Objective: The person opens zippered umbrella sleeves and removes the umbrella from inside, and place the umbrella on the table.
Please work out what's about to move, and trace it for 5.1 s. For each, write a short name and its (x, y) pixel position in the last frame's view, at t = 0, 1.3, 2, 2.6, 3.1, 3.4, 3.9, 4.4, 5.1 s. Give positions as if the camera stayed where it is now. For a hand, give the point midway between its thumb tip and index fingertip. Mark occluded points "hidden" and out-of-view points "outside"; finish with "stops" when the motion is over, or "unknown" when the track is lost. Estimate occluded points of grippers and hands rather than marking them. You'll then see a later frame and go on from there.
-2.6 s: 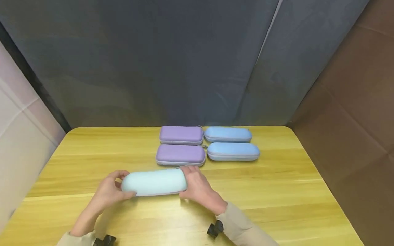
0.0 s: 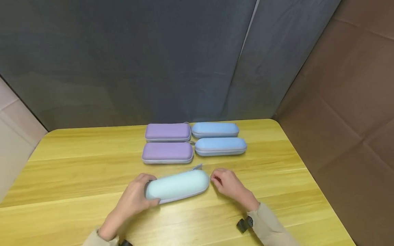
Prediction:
mint green zippered umbrella case: (178, 187) (170, 203) (176, 207) (180, 201) (182, 196) (182, 189) (181, 188) (178, 188) (177, 188)
left hand: (150, 189) (154, 195) (162, 179) (154, 188) (153, 189) (153, 189) (153, 189) (150, 190) (148, 190)
right hand: (203, 179) (179, 202) (184, 197) (196, 199) (205, 196) (208, 195) (198, 199) (183, 200) (167, 205)

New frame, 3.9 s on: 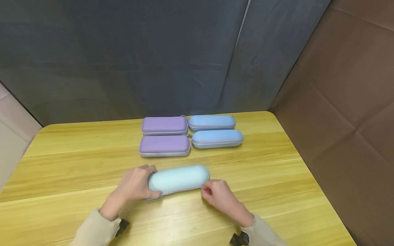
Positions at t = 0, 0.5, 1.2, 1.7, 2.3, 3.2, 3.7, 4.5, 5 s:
mint green zippered umbrella case: (179, 180) (175, 181) (175, 181) (175, 183) (182, 187) (186, 192) (186, 192) (184, 192) (180, 192)
mint green folded umbrella with black stripes: hidden hidden hidden hidden hidden hidden hidden (193, 200) (188, 192)
left hand: (151, 182) (148, 183) (146, 183) (143, 184) (152, 171) (175, 162) (177, 173) (168, 172) (166, 178)
right hand: (195, 191) (181, 192) (165, 197) (187, 178) (192, 195) (186, 203) (192, 198) (184, 181) (177, 177)

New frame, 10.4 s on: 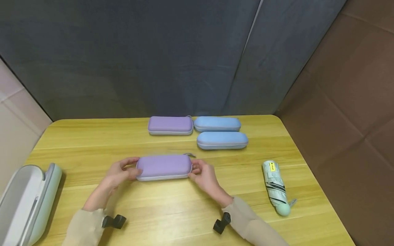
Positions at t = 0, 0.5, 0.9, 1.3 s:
purple zippered umbrella case: (164, 167) (168, 175) stops
left hand: (133, 164) (136, 174) (145, 173) (146, 174)
right hand: (182, 168) (187, 176) (185, 164) (182, 163)

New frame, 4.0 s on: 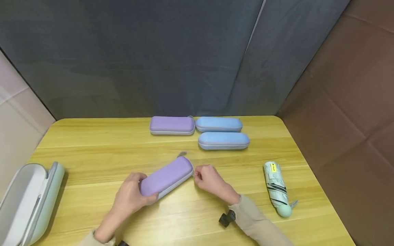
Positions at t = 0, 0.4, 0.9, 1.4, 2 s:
left hand: (144, 185) (151, 190) (153, 190) (146, 159) (147, 166)
right hand: (188, 177) (174, 186) (171, 203) (175, 200) (187, 188)

